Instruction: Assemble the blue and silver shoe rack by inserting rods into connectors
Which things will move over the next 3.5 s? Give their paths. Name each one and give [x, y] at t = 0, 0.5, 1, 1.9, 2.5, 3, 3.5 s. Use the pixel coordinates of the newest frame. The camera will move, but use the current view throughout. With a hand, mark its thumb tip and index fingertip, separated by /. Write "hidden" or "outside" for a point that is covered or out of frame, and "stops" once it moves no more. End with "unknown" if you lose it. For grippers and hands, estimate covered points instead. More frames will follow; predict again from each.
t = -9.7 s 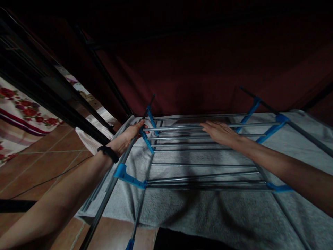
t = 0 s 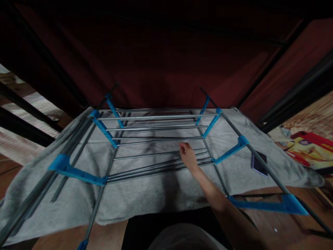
right hand: [183, 148]/[178, 146] [210, 138]/[211, 133] [201, 143]/[203, 141] [201, 139]/[202, 137] unknown

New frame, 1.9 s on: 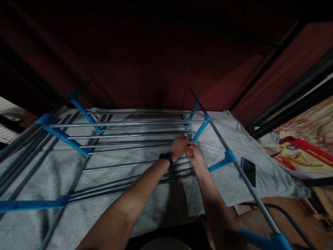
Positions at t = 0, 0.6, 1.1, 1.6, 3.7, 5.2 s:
left hand: [187, 144]/[190, 142] [194, 143]/[193, 140] [194, 140]/[194, 140] [194, 139]/[194, 139] [169, 154]/[174, 150] [65, 150]/[82, 152]

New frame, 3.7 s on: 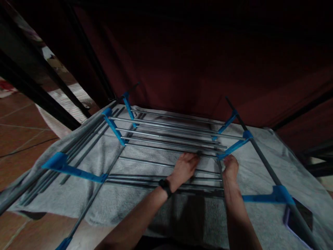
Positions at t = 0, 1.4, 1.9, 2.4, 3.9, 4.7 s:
left hand: [196, 163]/[201, 160] [112, 136]/[122, 140] [115, 138]/[122, 141] [119, 144]/[120, 140] [225, 149]/[223, 149] [231, 150]/[227, 149]

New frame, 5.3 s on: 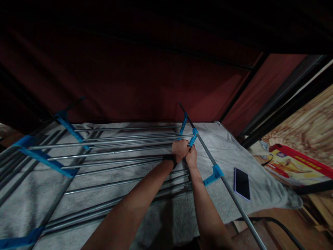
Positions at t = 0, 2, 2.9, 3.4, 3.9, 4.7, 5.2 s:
blue and silver shoe rack: [138, 158] [139, 156] [136, 158] [137, 158] [135, 157] stops
left hand: [189, 147]/[187, 147] [188, 146]/[188, 146] [187, 151]/[188, 145] [41, 176]/[42, 174] unknown
right hand: [188, 148]/[187, 147] [187, 149]/[187, 146] [186, 150]/[187, 148] [197, 141]/[195, 140] unknown

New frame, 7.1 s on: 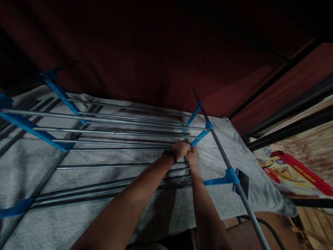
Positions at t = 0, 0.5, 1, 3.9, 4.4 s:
left hand: [190, 150]/[189, 150] [192, 146]/[191, 146] [192, 146]/[193, 144] [62, 155]/[62, 145] unknown
right hand: [190, 150]/[189, 146] [189, 149]/[190, 144] [190, 149]/[191, 145] [170, 158]/[166, 152] [138, 154]/[131, 151]

